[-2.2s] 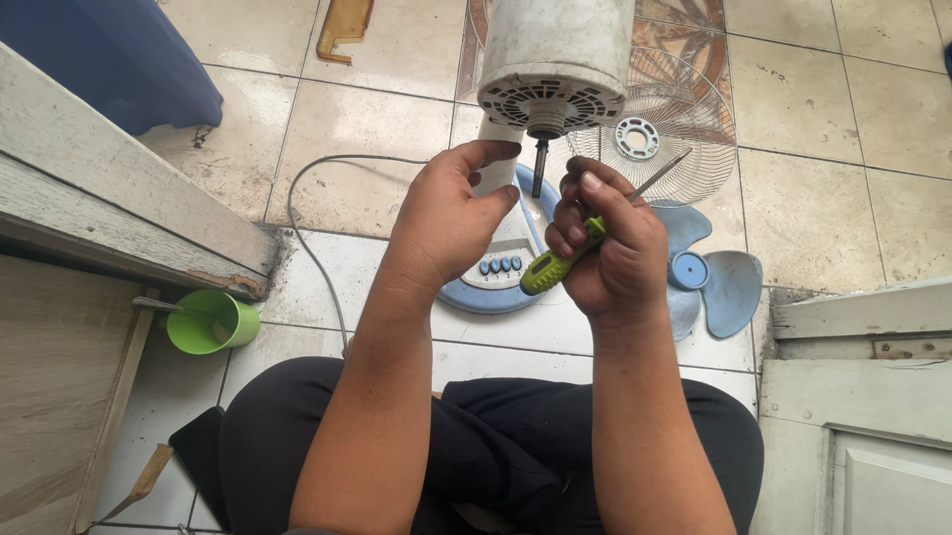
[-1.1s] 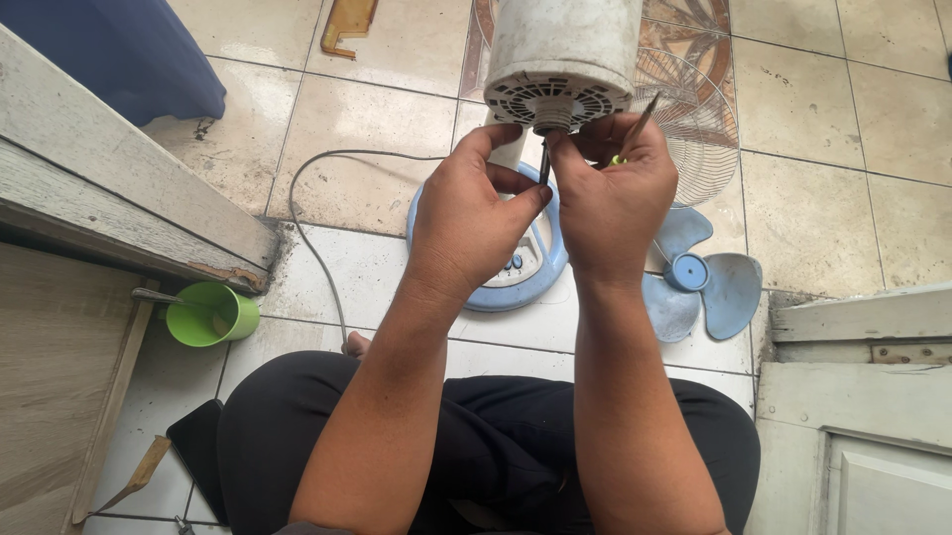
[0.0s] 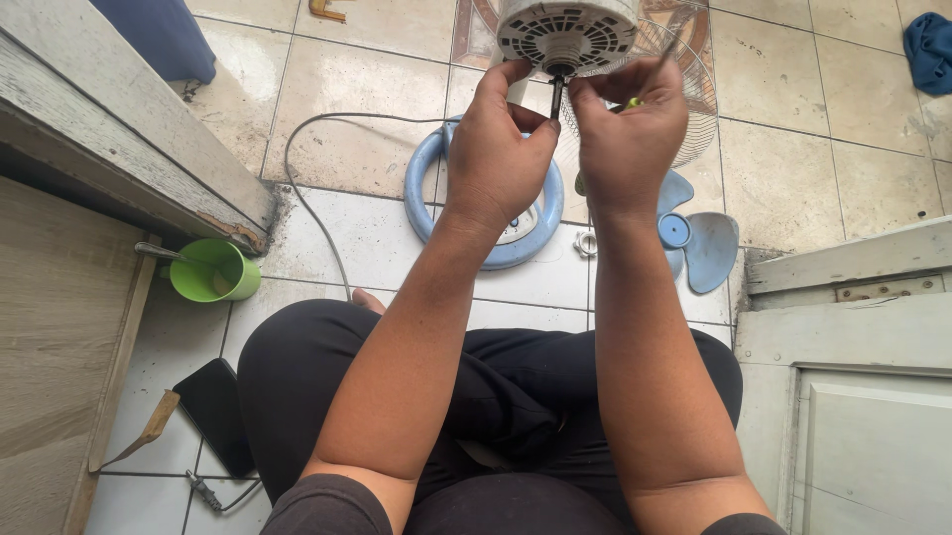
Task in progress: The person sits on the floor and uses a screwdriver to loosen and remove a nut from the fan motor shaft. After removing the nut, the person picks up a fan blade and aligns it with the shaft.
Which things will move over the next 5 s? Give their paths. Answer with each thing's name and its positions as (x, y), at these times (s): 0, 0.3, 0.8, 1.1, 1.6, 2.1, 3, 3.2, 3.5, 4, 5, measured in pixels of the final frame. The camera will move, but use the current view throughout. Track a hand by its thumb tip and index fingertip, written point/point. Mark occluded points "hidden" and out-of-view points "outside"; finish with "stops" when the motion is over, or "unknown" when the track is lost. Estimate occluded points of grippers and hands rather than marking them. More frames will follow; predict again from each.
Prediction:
green-handled screwdriver: (632, 104) (612, 135) (619, 111) (613, 106) (623, 126) (621, 116) (626, 112) (636, 123) (619, 121) (621, 150) (598, 113)
left hand: (553, 123)/(520, 66) (548, 116)/(521, 71) (554, 118)/(515, 61) (556, 118)/(517, 60) (559, 115)/(522, 66) (561, 119)/(519, 65) (554, 121)/(515, 61) (554, 122)/(514, 64) (552, 119)/(519, 65) (522, 76)/(505, 86) (497, 144)/(481, 121)
right hand: (580, 74)/(615, 74) (581, 85)/(614, 86) (574, 70)/(610, 79) (576, 77)/(606, 74) (588, 101)/(615, 99) (576, 81)/(615, 88) (589, 88)/(621, 92) (594, 91)/(614, 82) (583, 90)/(585, 92) (588, 132)/(603, 122) (557, 74)/(556, 80)

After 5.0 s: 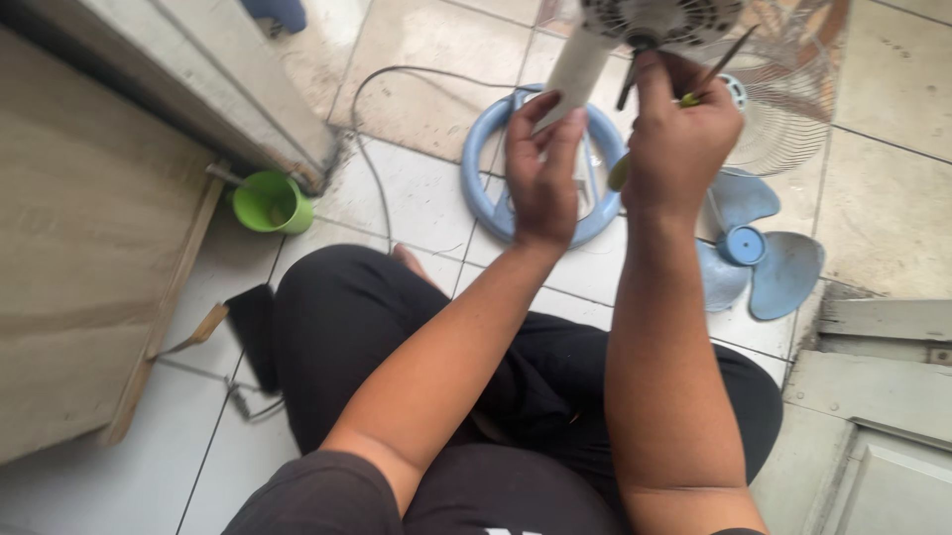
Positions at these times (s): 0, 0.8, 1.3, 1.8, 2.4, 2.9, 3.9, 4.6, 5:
green-handled screwdriver: (686, 101) (633, 177) (605, 216) (714, 158) (708, 124) (719, 114) (713, 121) (691, 124) (707, 136)
left hand: (572, 120)/(559, 95) (555, 151)/(525, 124) (536, 140)/(509, 111) (607, 102)/(595, 87) (640, 130)/(636, 116) (644, 131)/(639, 121) (650, 131)/(643, 123) (662, 135)/(651, 124) (658, 131)/(649, 120)

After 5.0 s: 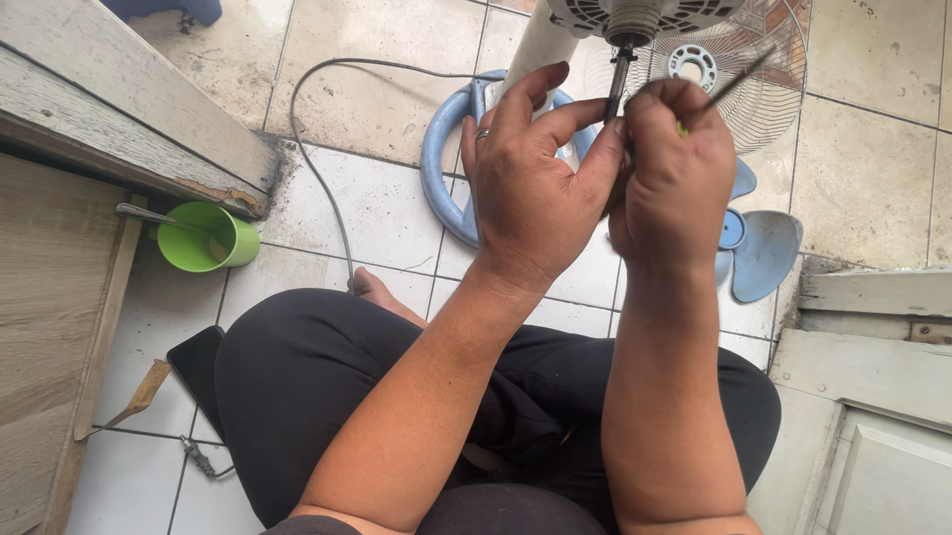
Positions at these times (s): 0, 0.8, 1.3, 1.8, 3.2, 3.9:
green-handled screwdriver: (680, 129) (674, 91) (674, 83) (686, 133) (680, 87) hidden
left hand: (621, 129)/(608, 113) (615, 123)/(606, 119) (612, 117)/(601, 108) (609, 110)/(605, 112) (625, 108)/(608, 116) (600, 93)/(609, 110)
right hand: (645, 95)/(643, 99) (638, 50)/(629, 59) (640, 48)/(634, 53) (684, 77)/(672, 79) (638, 35)/(636, 46) (644, 104)/(637, 71)

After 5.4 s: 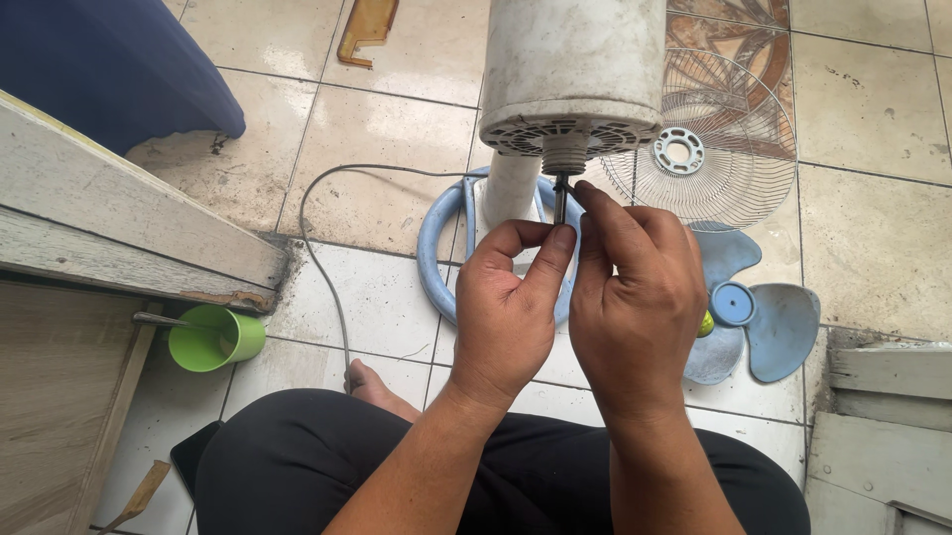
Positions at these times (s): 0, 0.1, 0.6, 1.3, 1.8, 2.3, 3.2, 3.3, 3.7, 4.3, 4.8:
green-handled screwdriver: (654, 270) (654, 272) (651, 280) (650, 270) (666, 248) (639, 240) (649, 255) (646, 255) (649, 264) (640, 268) (631, 246)
left hand: (566, 234)/(572, 239) (565, 233)/(571, 239) (565, 232)/(571, 240) (563, 231)/(566, 242) (559, 234)/(562, 242) (562, 232)/(564, 241) (566, 233)/(540, 243) stops
right hand: (584, 221)/(583, 188) (585, 224)/(583, 191) (583, 227)/(583, 193) (592, 214)/(590, 183) (589, 207)/(583, 183) (574, 204)/(583, 185) (611, 208)/(594, 207) (609, 208)/(599, 197) (581, 206)/(580, 195) (576, 207)/(577, 193) (584, 196)/(591, 187)

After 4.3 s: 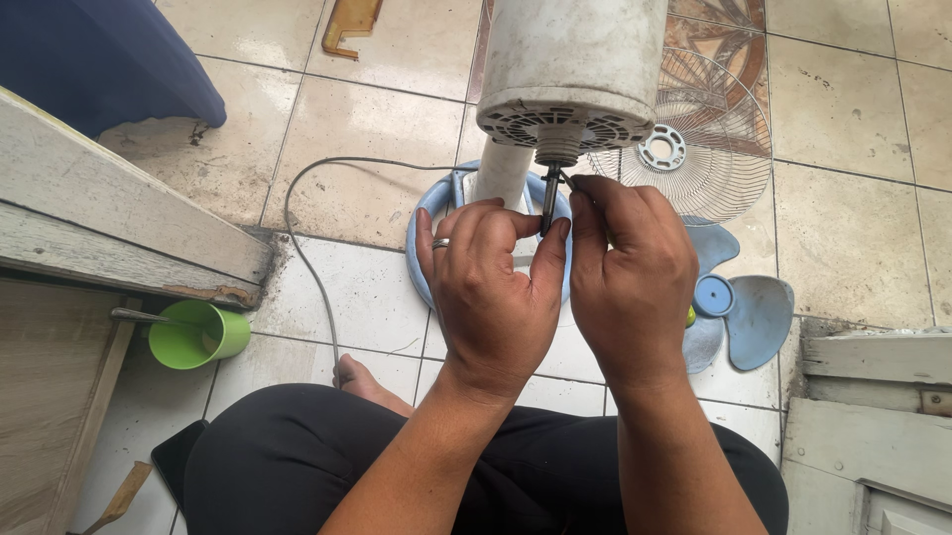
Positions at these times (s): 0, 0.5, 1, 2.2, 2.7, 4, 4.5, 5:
green-handled screwdriver: (640, 260) (631, 239) hidden (647, 195) hidden hidden hidden (522, 302)
left hand: (565, 228)/(537, 235) (569, 227)/(538, 231) (554, 246)/(525, 217) (564, 185)/(566, 179) (528, 165)/(533, 157) (521, 215)/(497, 176) (528, 318)/(501, 265) (390, 183)/(395, 204)
right hand: (577, 199)/(578, 185) (585, 189)/(591, 180) (566, 176)/(574, 185) (594, 159)/(588, 163) (560, 184)/(576, 186) (576, 157)/(582, 161) unknown

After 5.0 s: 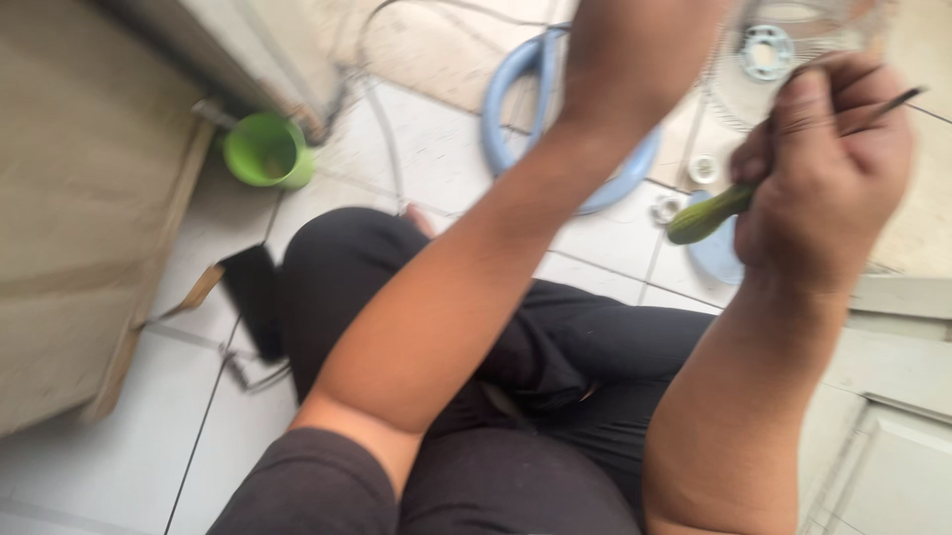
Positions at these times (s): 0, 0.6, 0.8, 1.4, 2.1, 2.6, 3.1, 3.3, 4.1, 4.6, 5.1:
green-handled screwdriver: (781, 172) outside outside outside outside (932, 136) (905, 170) (911, 171) (945, 178) outside outside
left hand: outside/(691, 11) (847, 85)/(849, 70) (913, 82)/(923, 75) (921, 38)/(920, 30) (934, 20)/(923, 14) (925, 102)/(936, 73) (939, 72)/(887, 69) (939, 64)/(890, 77) (904, 214)/(810, 202) outside/(943, 95) (933, 48)/(870, 72)
right hand: (816, 84)/(819, 85) (946, 86)/(950, 72) outside outside outside/(946, 66) (943, 55)/(910, 55) (939, 77)/(919, 81) outside outside (948, 121)/outside outside

